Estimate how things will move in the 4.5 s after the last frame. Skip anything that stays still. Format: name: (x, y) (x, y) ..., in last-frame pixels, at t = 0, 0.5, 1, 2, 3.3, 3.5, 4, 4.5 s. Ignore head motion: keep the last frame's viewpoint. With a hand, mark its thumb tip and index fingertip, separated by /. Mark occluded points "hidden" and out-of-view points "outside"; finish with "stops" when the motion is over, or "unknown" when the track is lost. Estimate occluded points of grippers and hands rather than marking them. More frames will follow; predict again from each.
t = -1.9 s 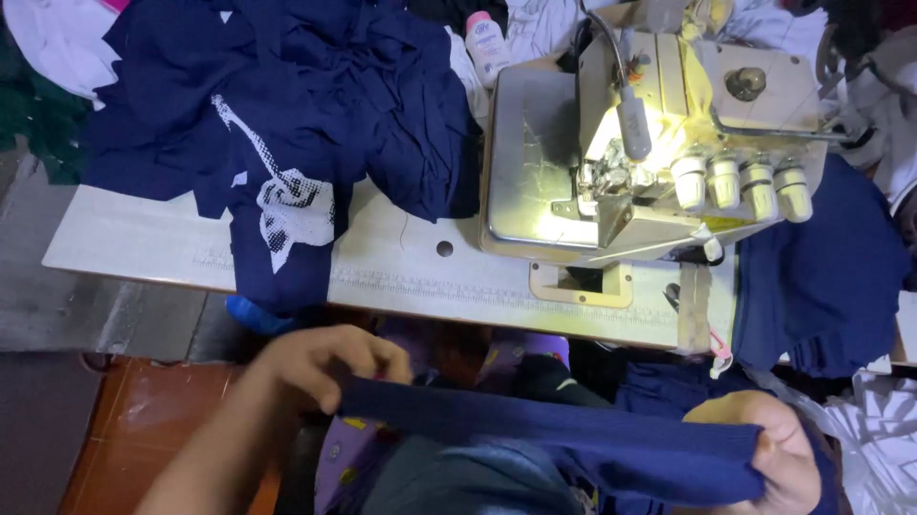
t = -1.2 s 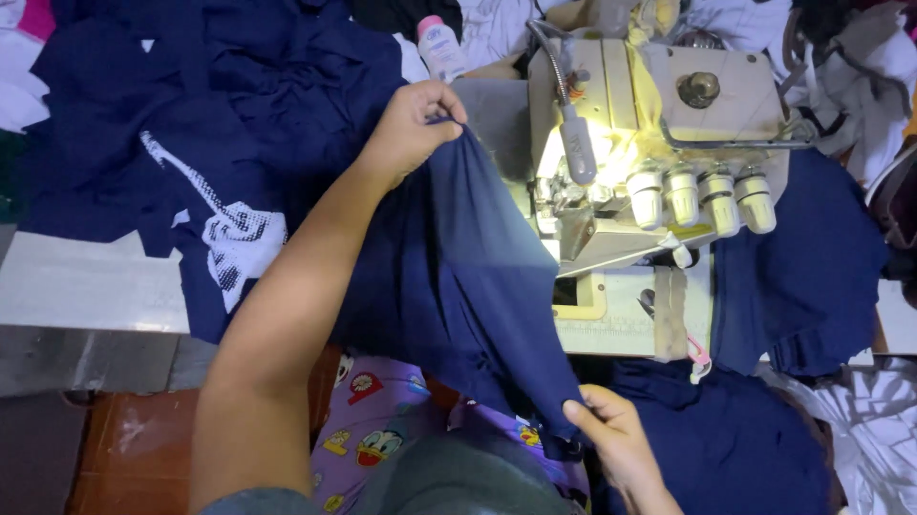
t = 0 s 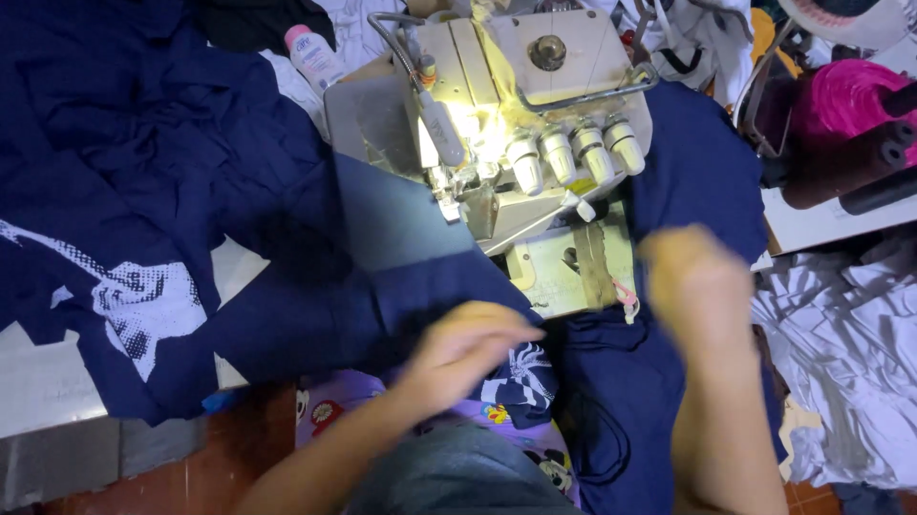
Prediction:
navy T-shirt with white print: (387, 293) (387, 293) (387, 293) (300, 292) (348, 315) (353, 305) (307, 280) (317, 280)
navy sleeve piece: (695, 215) (548, 343) (415, 275) (418, 275) (426, 273) (433, 261) (408, 281) (411, 262)
left hand: (503, 333)/(531, 333) (539, 364)/(551, 333) (407, 209)/(394, 179) (459, 277)/(421, 222) (402, 248)/(381, 184) (340, 331)/(328, 266) (342, 273)/(321, 234) (366, 286)/(366, 275)
right hand: (672, 268)/(653, 256) (562, 392)/(594, 314) (437, 324)/(438, 322) (466, 308)/(475, 288) (493, 336)/(492, 343) (505, 346)/(502, 341) (432, 382)/(428, 352) (456, 362)/(449, 359)

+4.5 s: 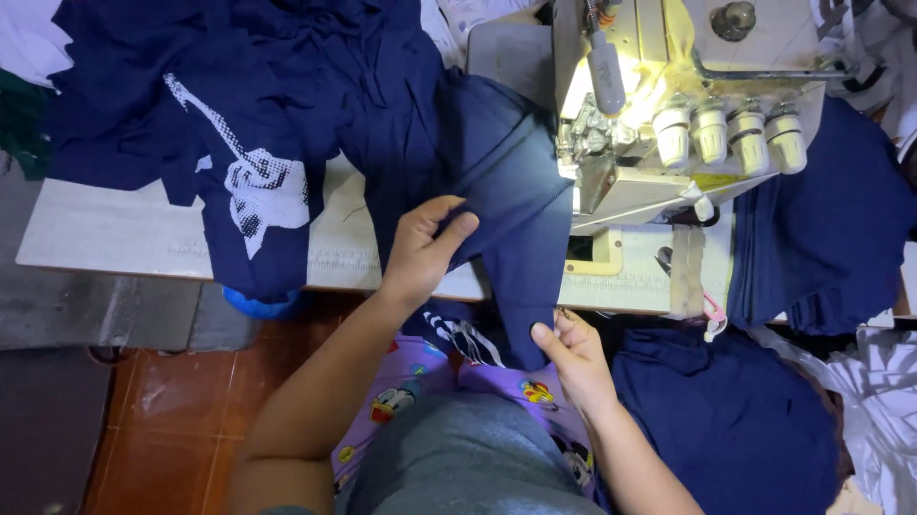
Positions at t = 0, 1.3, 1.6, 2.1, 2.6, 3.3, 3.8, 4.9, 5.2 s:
navy T-shirt with white print: (444, 200) (449, 210) (435, 211) (444, 220) (448, 234) (465, 239) (469, 247) (470, 227) (445, 201)
navy sleeve piece: (519, 215) (522, 189) (521, 191) (518, 176) (522, 186) (528, 193) (531, 196) (528, 179) (510, 126)
left hand: (476, 224)/(478, 213) (547, 253)/(548, 232) (362, 222)/(361, 227) (481, 212)/(492, 188) (539, 284)/(531, 291) (531, 309)/(544, 313) (537, 321)/(544, 320) (400, 227)/(400, 198) (548, 250)/(571, 223)
right hand: (535, 323)/(529, 318) (558, 302)/(553, 312) (544, 322)/(541, 329) (532, 269)/(539, 249) (531, 312)/(528, 318) (538, 309)/(536, 322) (539, 345)/(534, 345) (553, 323)/(545, 315) (564, 269)/(555, 264)

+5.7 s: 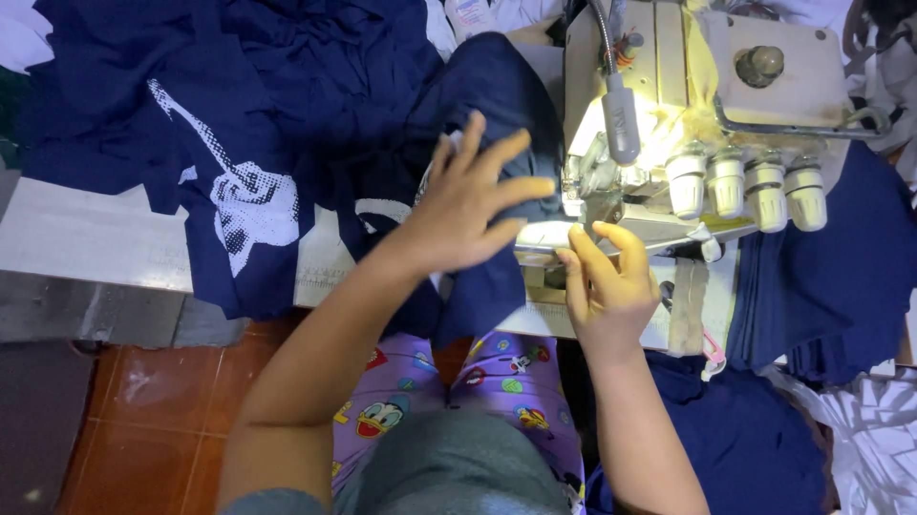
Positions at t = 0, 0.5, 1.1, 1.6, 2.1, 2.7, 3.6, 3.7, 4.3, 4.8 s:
navy T-shirt with white print: (444, 193) (410, 286) (350, 312) outside outside (515, 272) (582, 290) stops
navy sleeve piece: (828, 272) (828, 272) (828, 272) (828, 272) (828, 272) (828, 272) (839, 263) (836, 267) (631, 381) (513, 376)
left hand: (516, 229)/(547, 192) (515, 374)/(535, 331) (413, 361)/(405, 345) outside (284, 246)/(294, 215) (525, 115)/(528, 109) (438, 213)/(459, 206) (525, 288)/(532, 291) (653, 356)/(661, 330) (532, 338)/(535, 299)
right hand: (566, 250)/(577, 233) (551, 296)/(548, 284) (449, 353)/(428, 347) (664, 492)/(649, 479) (718, 513)/(714, 495) (572, 410)/(567, 408) (781, 305)/(797, 298) (771, 300)/(800, 289) (575, 485)/(563, 460) (542, 390)/(545, 385)

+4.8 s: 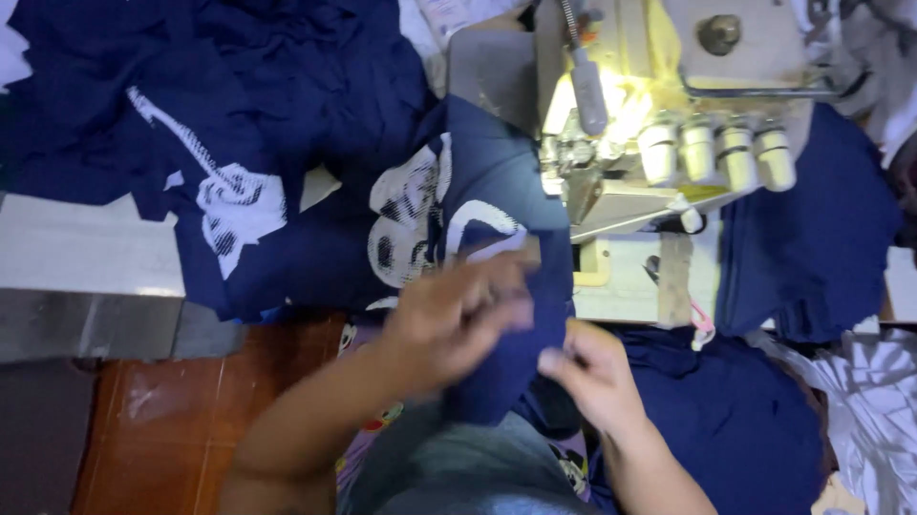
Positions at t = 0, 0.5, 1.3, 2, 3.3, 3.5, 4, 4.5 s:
navy T-shirt with white print: (415, 236) (415, 236) (403, 218) (412, 212) (406, 236) (417, 208) (408, 224) (430, 213)
navy sleeve piece: (509, 343) (473, 233) (485, 228) (503, 225) (501, 231) (487, 239) (489, 247) (504, 219)
left hand: (524, 303)/(524, 264) (487, 158)/(477, 119) (536, 259)/(519, 187) (544, 266)/(549, 195) (336, 165)/(326, 161) (430, 207)/(418, 160) (457, 252)/(472, 246) (524, 307)/(520, 306)
right hand: (539, 361)/(542, 356) (520, 297)/(528, 281) (537, 304)/(549, 325) (547, 300)/(557, 327) (516, 331)/(518, 330) (486, 333)/(486, 314) (508, 336)/(509, 319) (530, 332)/(526, 339)

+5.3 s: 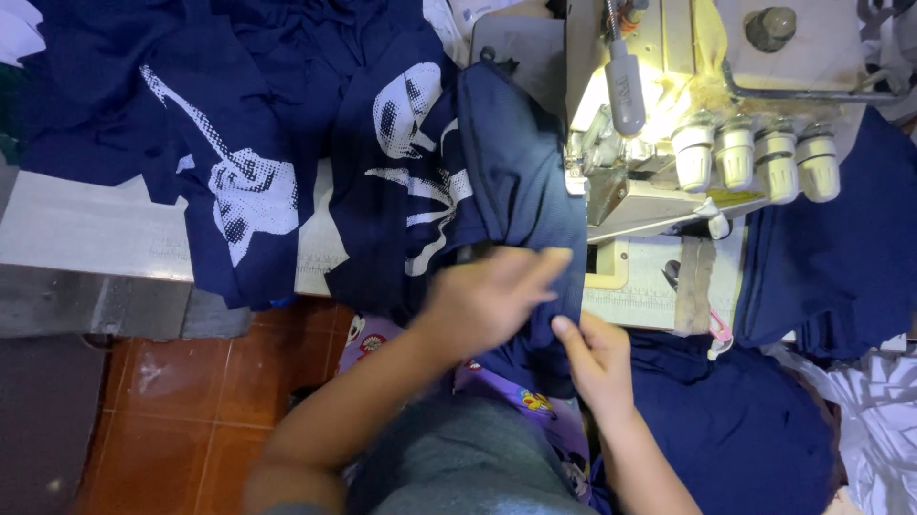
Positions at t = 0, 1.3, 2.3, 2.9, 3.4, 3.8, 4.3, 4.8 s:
navy T-shirt with white print: (444, 215) (402, 206) (418, 235) (434, 240) (433, 238) (439, 241) (434, 205) (457, 171)
navy sleeve piece: (523, 193) (520, 200) (522, 208) (528, 215) (529, 205) (527, 206) (512, 146) (499, 82)
left hand: (544, 277)/(534, 253) (480, 197)/(485, 189) (525, 339)/(529, 344) (532, 364)/(548, 361) (539, 368)/(537, 371) (417, 288)/(410, 274) (558, 250)/(571, 241) (521, 185)/(553, 167)
right hand: (561, 322)/(551, 323) (538, 300)/(529, 297) (539, 326)/(531, 331) (535, 359)/(528, 367) (543, 361)/(544, 339) (551, 365)/(533, 352) (564, 280)/(560, 275) (583, 216)/(593, 194)

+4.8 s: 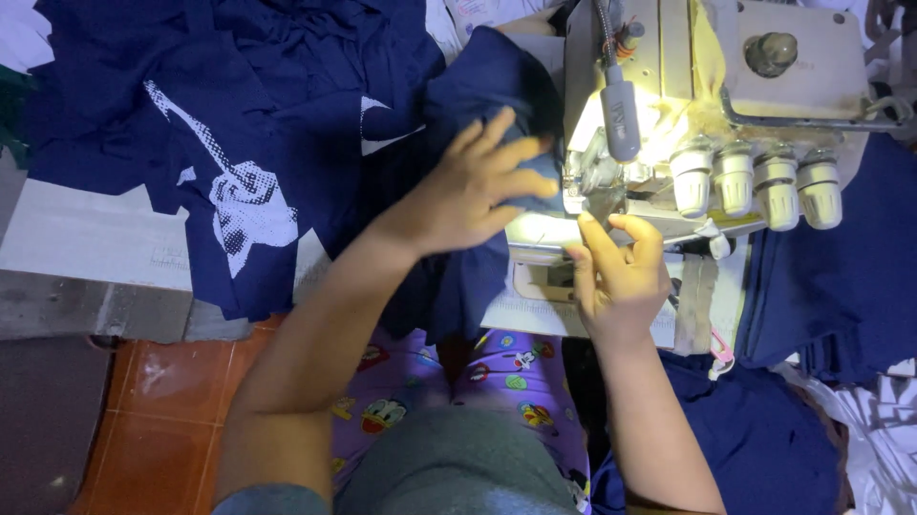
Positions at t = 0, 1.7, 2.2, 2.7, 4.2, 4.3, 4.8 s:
navy T-shirt with white print: (451, 193) (556, 420) hidden hidden hidden hidden hidden
navy T-shirt body: hidden (373, 126) (373, 126) (373, 126) (417, 245) (418, 246) (454, 369)
left hand: (516, 208)/(548, 191) (556, 406)/(586, 360) (673, 409)/(691, 398) (374, 167)/(370, 158) (398, 159)/(397, 137) (387, 165)/(401, 154) (471, 292)/(487, 270)
right hand: (577, 242)/(587, 220) (721, 482)/(713, 442) unknown

